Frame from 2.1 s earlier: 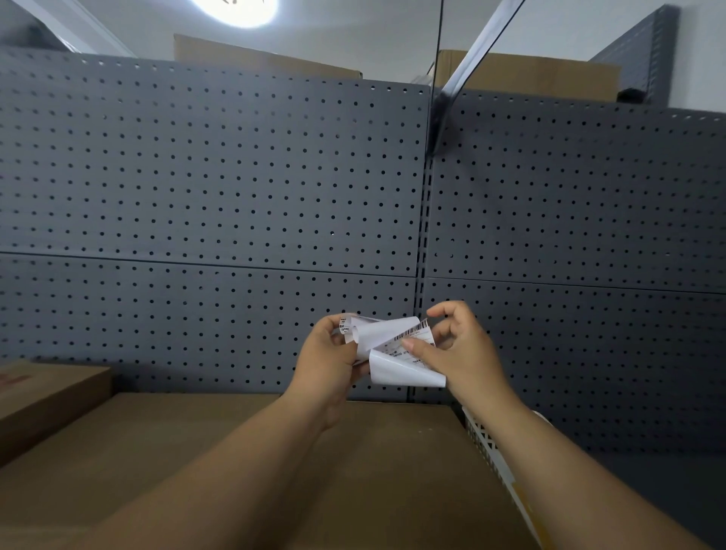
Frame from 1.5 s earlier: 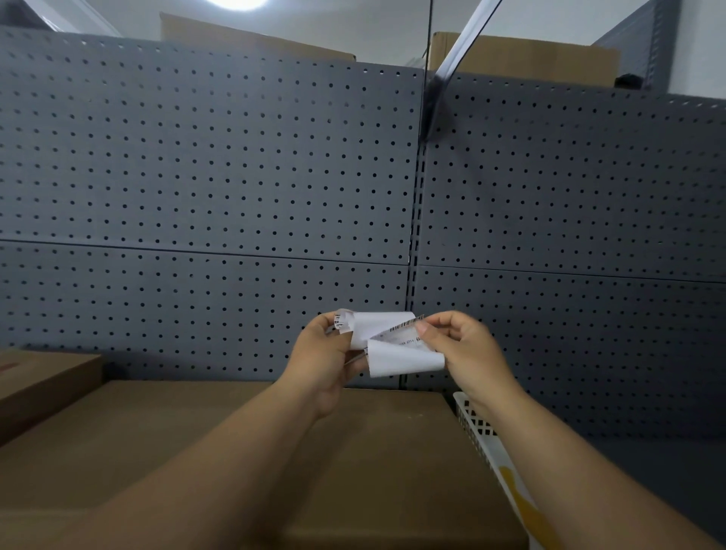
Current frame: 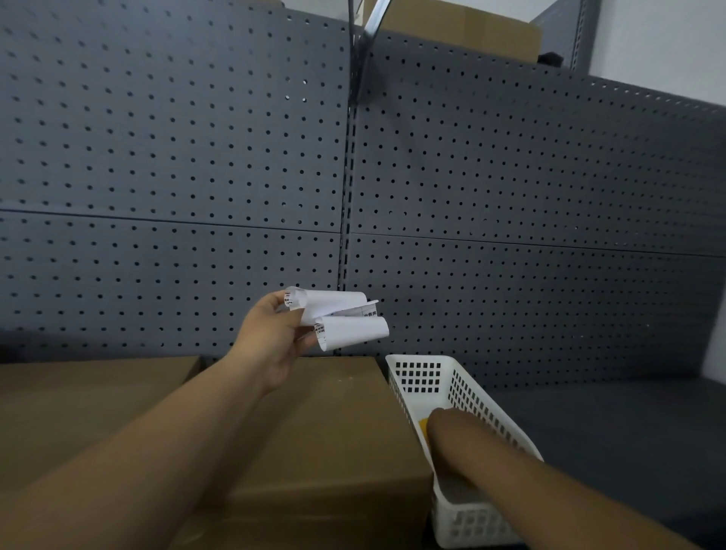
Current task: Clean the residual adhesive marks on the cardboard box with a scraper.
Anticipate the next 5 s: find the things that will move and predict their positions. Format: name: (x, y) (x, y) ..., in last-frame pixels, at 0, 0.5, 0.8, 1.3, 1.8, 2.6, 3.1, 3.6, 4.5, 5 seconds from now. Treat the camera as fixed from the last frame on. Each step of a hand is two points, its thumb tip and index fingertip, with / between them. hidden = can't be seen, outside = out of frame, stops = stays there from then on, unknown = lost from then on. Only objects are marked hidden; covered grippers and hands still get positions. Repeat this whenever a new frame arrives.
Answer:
curled white label papers: (337, 318) (314, 326) (236, 339) outside outside outside outside outside outside outside
yellow plastic scraper: (424, 428) (441, 401) (376, 360) outside outside outside outside outside outside outside
left hand: (312, 310)/(309, 292) (281, 327)/(286, 303) (192, 337)/(198, 313) outside outside outside outside outside outside outside
right hand: (436, 443)/(439, 443) (448, 411)/(455, 414) (397, 365)/(410, 366) (40, 392)/(79, 385) outside outside outside outside outside outside

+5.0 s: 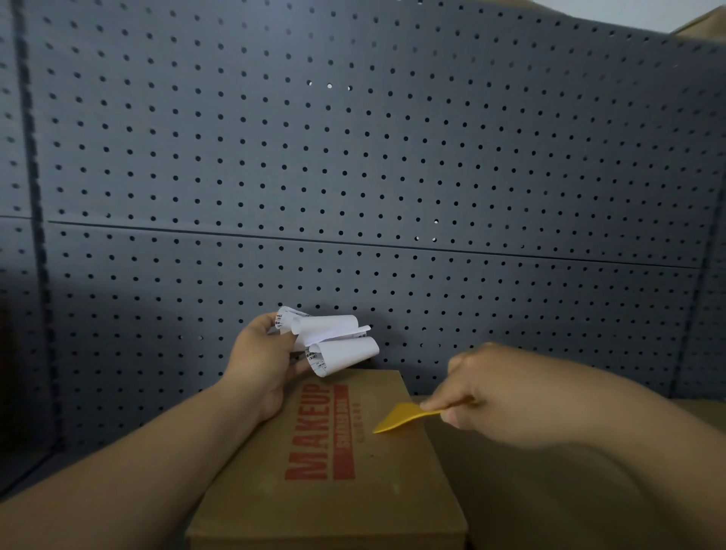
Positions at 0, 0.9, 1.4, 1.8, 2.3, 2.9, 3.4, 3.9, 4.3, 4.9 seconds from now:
curled white label papers: (329, 341) (330, 341) (331, 343) (332, 343) (333, 343) (331, 340) (332, 340) (327, 340) (365, 309) (438, 334)
yellow plastic scraper: (411, 415) (436, 448) (423, 455) (399, 427) (376, 399) (378, 387) (387, 399) (388, 426) (461, 410) (562, 423)
left hand: (297, 333)/(305, 316) (299, 338)/(306, 318) (301, 338)/(309, 318) (302, 338)/(308, 319) (304, 339)/(309, 319) (304, 338)/(308, 319) (301, 339)/(307, 318) (299, 337)/(302, 316) (333, 305)/(333, 288) (407, 327)/(401, 314)
right hand: (430, 408)/(410, 413) (461, 438)/(428, 441) (447, 430)/(438, 448) unknown

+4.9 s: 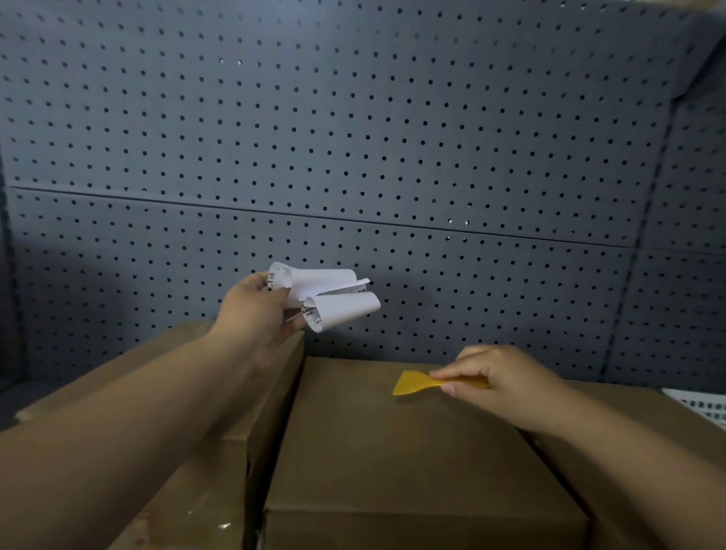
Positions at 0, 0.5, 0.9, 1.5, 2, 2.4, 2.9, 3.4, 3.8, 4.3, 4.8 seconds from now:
curled white label papers: (326, 296) (332, 308) (335, 311) (327, 311) (334, 314) (344, 314) (366, 321) (365, 336) (356, 326) (356, 331) (361, 336)
yellow plastic scraper: (423, 382) (388, 397) (388, 396) (397, 396) (386, 413) (387, 406) (394, 405) (399, 415) (385, 389) (391, 385) (438, 408)
left hand: (288, 286)/(292, 276) (298, 304)/(302, 288) (304, 306)/(306, 288) (297, 304)/(300, 288) (301, 307)/(309, 294) (308, 304)/(314, 289) (336, 302)/(334, 288) (341, 318)/(335, 300) (321, 322)/(317, 306) (325, 324)/(325, 310) (324, 324)/(327, 313)
right hand: (436, 381)/(416, 367) (404, 386)/(386, 380) (405, 384)/(389, 379) (415, 383)/(397, 379) (408, 402)/(387, 393) (403, 396)/(386, 393) (413, 398)/(418, 414) (413, 419)/(429, 434) (412, 384)/(413, 395) (412, 378)/(408, 388) (457, 399)/(438, 400)

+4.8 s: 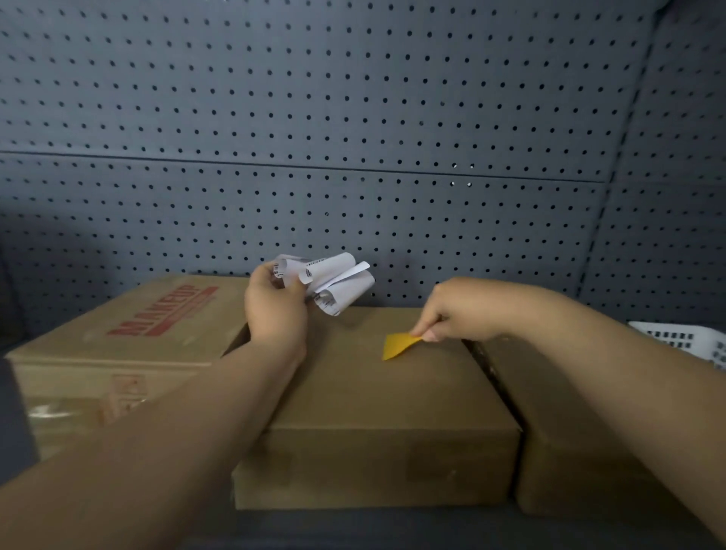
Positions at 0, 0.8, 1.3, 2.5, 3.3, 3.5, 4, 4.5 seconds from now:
curled white label papers: (329, 281) (333, 284) (336, 286) (473, 280) (503, 303) stops
yellow plastic scraper: (402, 344) (346, 388) (353, 389) (550, 326) (578, 350) (581, 349) (579, 336) (581, 339)
left hand: (292, 270)/(294, 260) (297, 277)/(299, 261) (302, 276)/(301, 262) (439, 266)/(444, 257) (474, 290)/(472, 282) (479, 298)/(479, 288) (475, 297)/(474, 288) (476, 297)/(484, 286)
right hand: (419, 334)/(404, 337) (371, 378)/(349, 372) (379, 372)/(358, 367) (570, 319)/(550, 321) (604, 343)/(600, 355) (612, 338)/(616, 351) (609, 330)/(624, 340) (608, 334)/(627, 347)

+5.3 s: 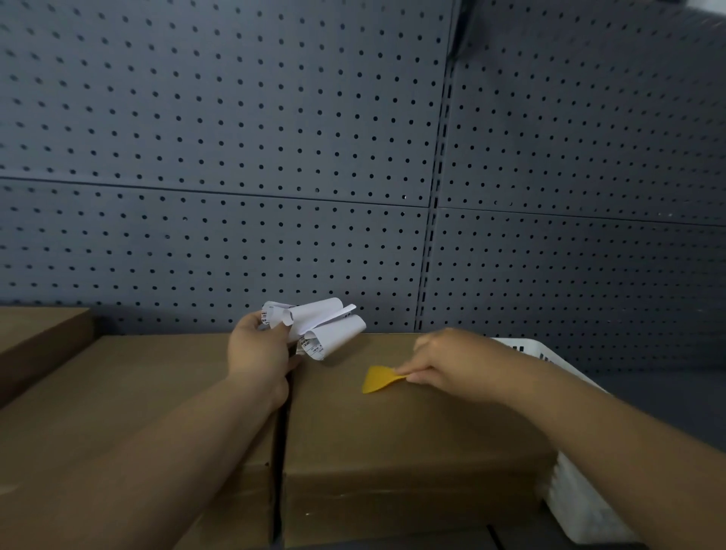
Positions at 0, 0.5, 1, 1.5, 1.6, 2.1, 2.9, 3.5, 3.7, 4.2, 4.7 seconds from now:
curled white label papers: (318, 325) (320, 328) (324, 330) (327, 332) stops
yellow plastic scraper: (383, 378) (380, 378) (391, 383) (403, 398) (419, 397) (453, 389) (393, 359) (372, 372) (409, 377) (404, 375) (405, 381)
left hand: (284, 314)/(291, 307) (287, 318)/(290, 309) (291, 318)/(296, 309) (297, 322)/(301, 312) (296, 322)/(300, 311) (299, 326)/(303, 314) (300, 326)/(304, 313) (300, 322)/(303, 312) stops
right hand: (403, 373)/(391, 373) (404, 366)/(380, 359) (413, 371)/(389, 362) (423, 383)/(396, 376) (438, 380)/(411, 372) (470, 375)/(446, 370) (417, 353)/(410, 364) (394, 367)/(388, 382) (429, 370)/(413, 369) (423, 373)/(408, 368) (424, 379)/(412, 375)

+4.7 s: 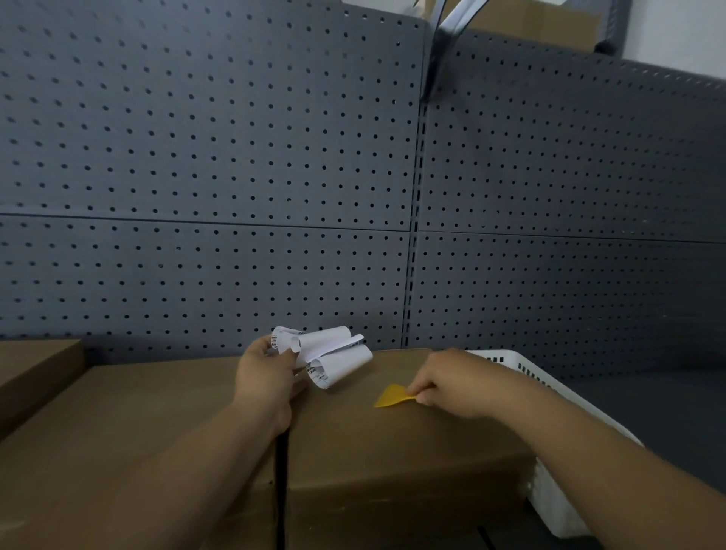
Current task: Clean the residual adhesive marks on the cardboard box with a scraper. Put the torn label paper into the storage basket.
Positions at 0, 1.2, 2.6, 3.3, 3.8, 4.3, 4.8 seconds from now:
curled white label papers: (324, 354) (319, 348) (436, 352) (547, 371) (539, 381) (533, 405) (533, 443)
yellow plastic scraper: (396, 396) (381, 393) (484, 316) (568, 335) (544, 346) (527, 362) (528, 360)
left hand: (296, 342)/(298, 333) (288, 342)/(294, 334) (404, 341)/(400, 328) (524, 358)/(526, 372) (520, 367)/(504, 360) (545, 407)/(518, 387) (540, 411)/(509, 402)
right hand: (414, 392)/(402, 390) (397, 379)/(377, 379) (468, 342)/(468, 331) (566, 360)/(567, 357) (543, 372)/(548, 368) (538, 384)/(527, 383) (537, 383)/(554, 389)

